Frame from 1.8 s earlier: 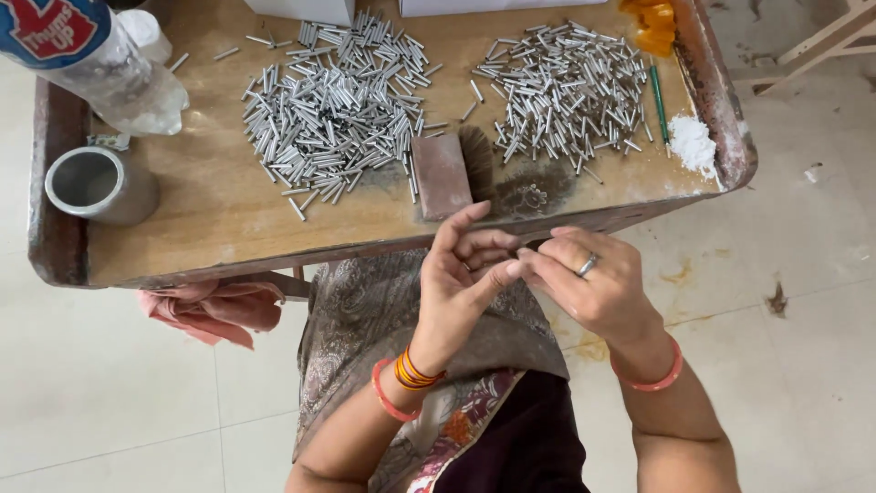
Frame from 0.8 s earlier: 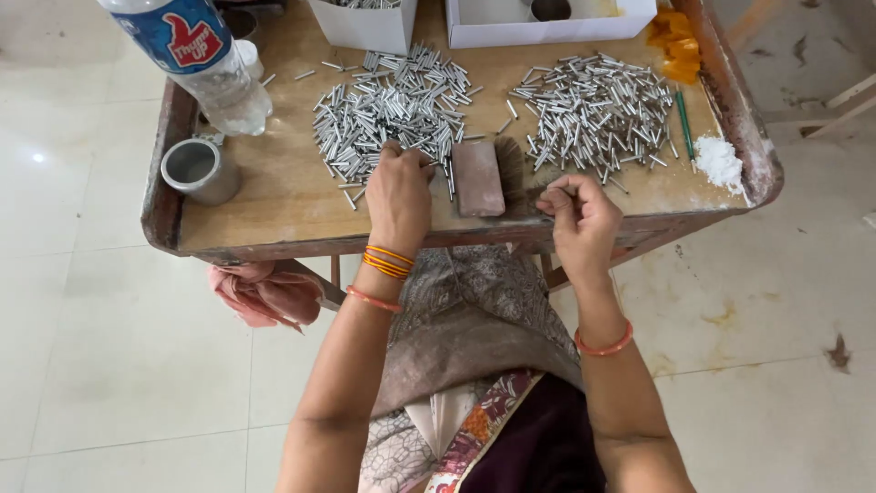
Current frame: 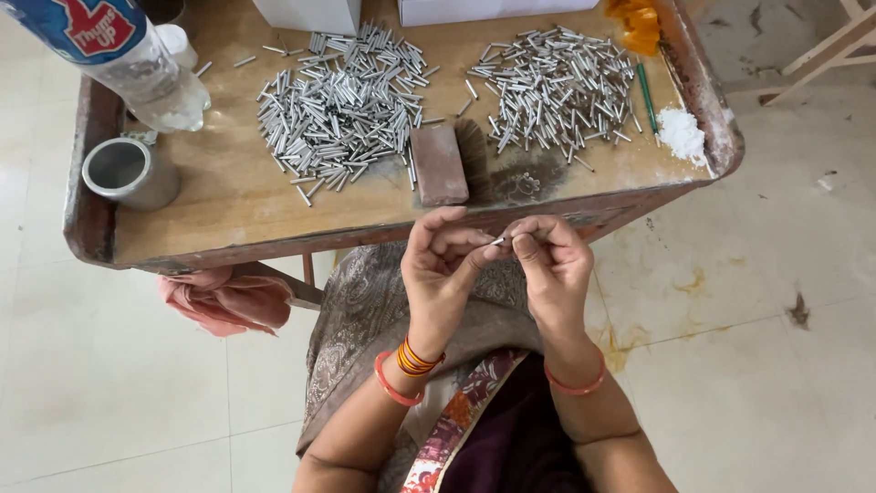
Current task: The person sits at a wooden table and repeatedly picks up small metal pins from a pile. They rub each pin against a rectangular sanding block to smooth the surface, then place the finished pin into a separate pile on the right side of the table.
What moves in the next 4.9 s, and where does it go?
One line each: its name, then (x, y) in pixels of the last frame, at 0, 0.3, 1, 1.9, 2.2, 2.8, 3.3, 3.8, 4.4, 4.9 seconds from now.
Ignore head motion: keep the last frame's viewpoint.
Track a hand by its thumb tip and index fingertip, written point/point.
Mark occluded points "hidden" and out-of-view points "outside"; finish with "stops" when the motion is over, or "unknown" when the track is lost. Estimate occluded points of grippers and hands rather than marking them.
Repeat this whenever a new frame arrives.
small silver metal pin: (498, 241) (493, 240) (480, 237) (464, 233) (465, 227) (458, 227) (456, 228) (433, 221) (472, 244) (463, 243)
left hand: (490, 248)/(464, 213) (486, 247)/(439, 204) (467, 243)/(416, 209) (455, 239)/(403, 204) (453, 235)/(396, 201) (447, 232)/(398, 197) (448, 234)/(402, 205) (427, 227)/(383, 202) (460, 244)/(414, 213) (459, 245)/(413, 215)
right hand: (519, 237)/(518, 234) (507, 237)/(509, 234) (487, 244)/(486, 229) (484, 252)/(479, 188) (475, 246)/(472, 215) (482, 233)/(475, 222) (489, 230)/(480, 223) (536, 235)/(536, 228) (483, 254)/(486, 216) (466, 258)/(466, 238)

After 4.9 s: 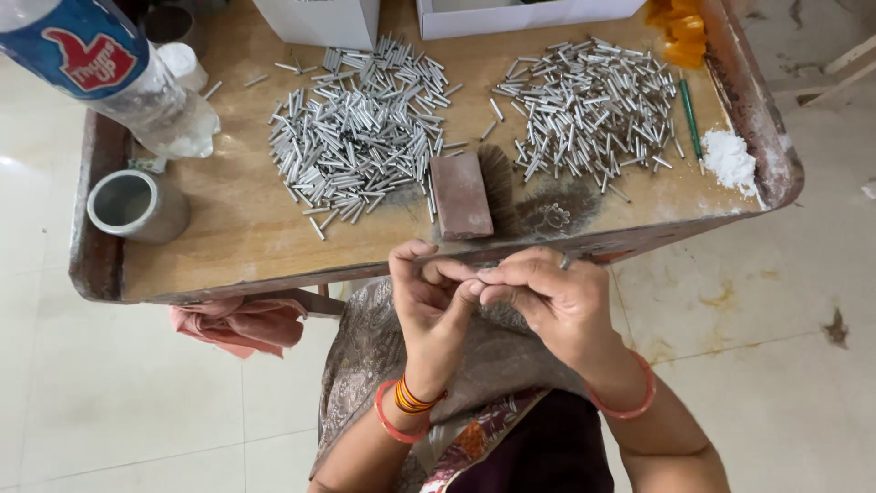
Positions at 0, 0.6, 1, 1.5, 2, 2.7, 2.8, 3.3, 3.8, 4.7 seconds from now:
small silver metal pin: (483, 278) (526, 230) hidden hidden hidden hidden hidden hidden hidden hidden
left hand: (478, 278)/(429, 246) (466, 264)/(444, 242) (518, 244)/(526, 117) (499, 265)/(479, 120) (515, 253)/(540, 119) (507, 245)/(509, 114) (506, 248)/(508, 109) (508, 213)/(513, 177) (509, 210)/(505, 197) (534, 284)/(508, 227)
right hand: (486, 295)/(486, 275) (541, 230)/(540, 221) (540, 175)/(527, 142) (512, 259)/(495, 155) (549, 193)/(544, 154) (580, 159)/(544, 114) (562, 190)/(547, 162) (528, 210)/(521, 191) (532, 209)/(539, 196) (541, 284)/(547, 272)

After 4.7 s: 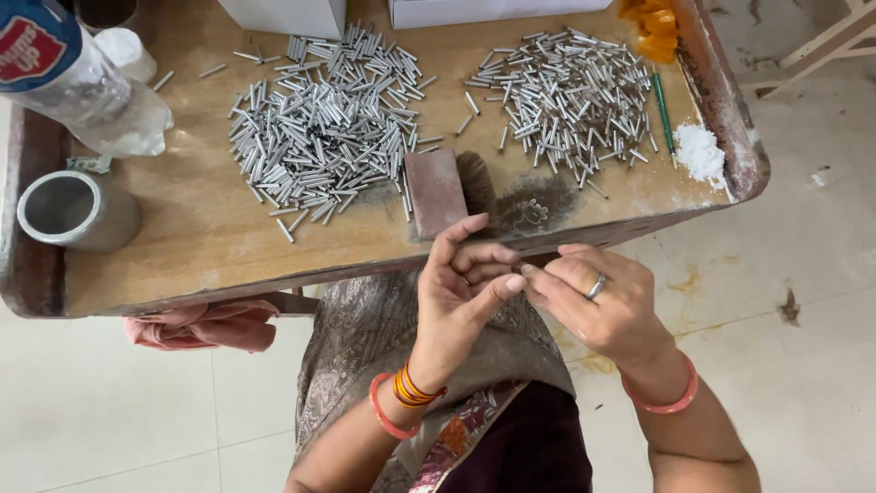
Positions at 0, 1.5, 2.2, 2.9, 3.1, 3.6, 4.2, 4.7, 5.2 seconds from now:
small silver metal pin: hidden (489, 266) (495, 277) (473, 283) (472, 281) (471, 291) hidden hidden hidden
left hand: (518, 285)/(491, 224) (477, 275)/(474, 260) (484, 282)/(427, 243) (467, 284)/(405, 245) (464, 285)/(407, 248) (461, 291)/(406, 265) (454, 276)/(418, 252) (497, 234)/(473, 170) (490, 219)/(487, 183)
right hand: (526, 285)/(532, 273) (528, 267)/(527, 260) (506, 276)/(514, 268) (487, 289)/(487, 274) (485, 298)/(483, 271) (488, 300)/(485, 287) (479, 300)/(483, 260) (572, 181)/(549, 133) (511, 220)/(506, 204)

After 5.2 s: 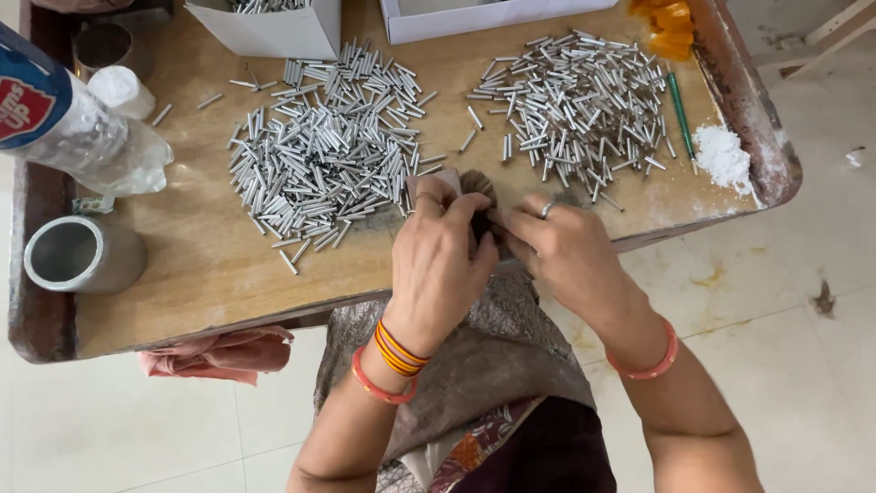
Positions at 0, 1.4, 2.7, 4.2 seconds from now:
small silver metal pin: hidden hidden (479, 286) (480, 318)
left hand: (485, 236)/(480, 198) (530, 310)/(501, 247) (464, 299)/(462, 288) (473, 317)/(416, 290)
right hand: (509, 234)/(502, 219) (538, 305)/(545, 296) (536, 278)/(536, 269) (493, 327)/(493, 313)

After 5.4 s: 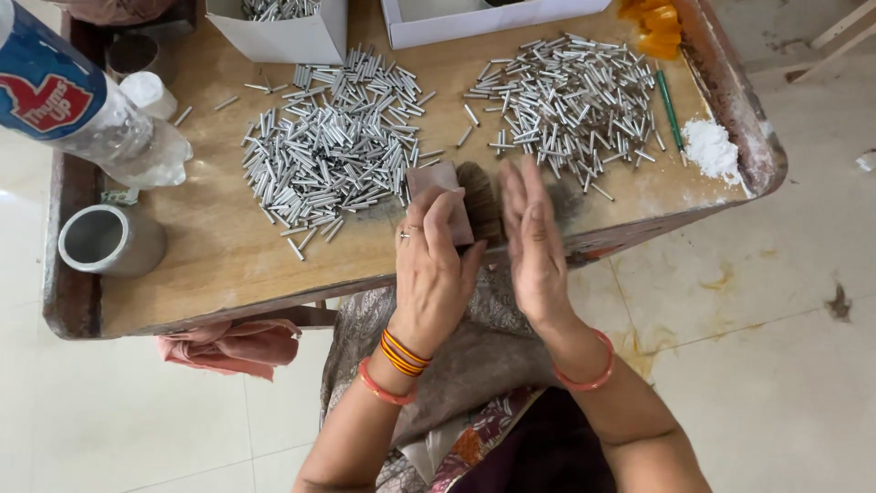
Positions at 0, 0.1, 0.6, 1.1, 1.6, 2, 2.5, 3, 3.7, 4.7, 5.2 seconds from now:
small silver metal pin: hidden hidden hidden hidden hidden hidden hidden (346, 232) (474, 282) (469, 292) (476, 285)
left hand: (477, 245)/(453, 190) (477, 245)/(452, 192) (473, 239)/(475, 216) (483, 238)/(476, 222) (453, 276)/(442, 265) (499, 280)/(470, 236) (454, 291)/(443, 270) (346, 241)/(340, 242) (469, 288)/(418, 245) (458, 291)/(407, 266) (469, 292)/(483, 281)
right hand: (536, 211)/(525, 161) (532, 212)/(524, 155) (498, 236)/(493, 220) (516, 229)/(520, 219) (520, 248)/(524, 237) (509, 296)/(512, 285) (509, 267)/(508, 267) (518, 229)/(520, 225) (489, 278)/(491, 272) (475, 296)/(476, 284) (499, 282)/(495, 269)

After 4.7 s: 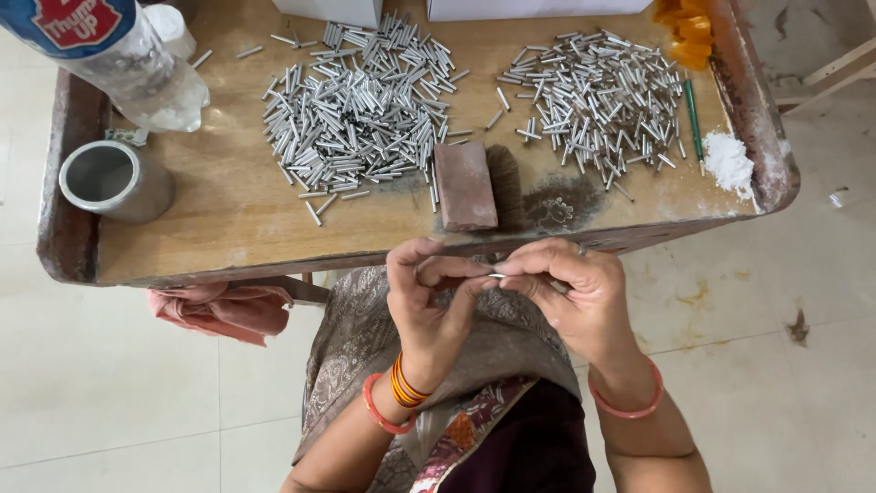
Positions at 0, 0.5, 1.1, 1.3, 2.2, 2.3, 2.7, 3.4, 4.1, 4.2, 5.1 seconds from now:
small silver metal pin: (495, 275) (498, 270) (507, 260) (506, 259) (461, 257) (467, 261) (484, 273) (474, 276) hidden hidden hidden
left hand: (481, 275)/(434, 243) (489, 277)/(504, 267) (506, 264)/(505, 271) (504, 266)/(502, 276) (451, 264)/(454, 249) (455, 267)/(453, 256) (481, 276)/(465, 250) (464, 274)/(434, 252) (514, 237)/(496, 176) (512, 224)/(500, 166) (506, 203)/(502, 182)
right hand: (502, 281)/(505, 267) (524, 269)/(521, 255) (520, 269)/(521, 267) (524, 266)/(523, 265) (505, 216)/(519, 214) (521, 223)/(533, 220) (497, 282)/(499, 269) (482, 306)/(512, 244) (582, 193)/(576, 146) (576, 192)/(559, 143) (516, 203)/(521, 187)

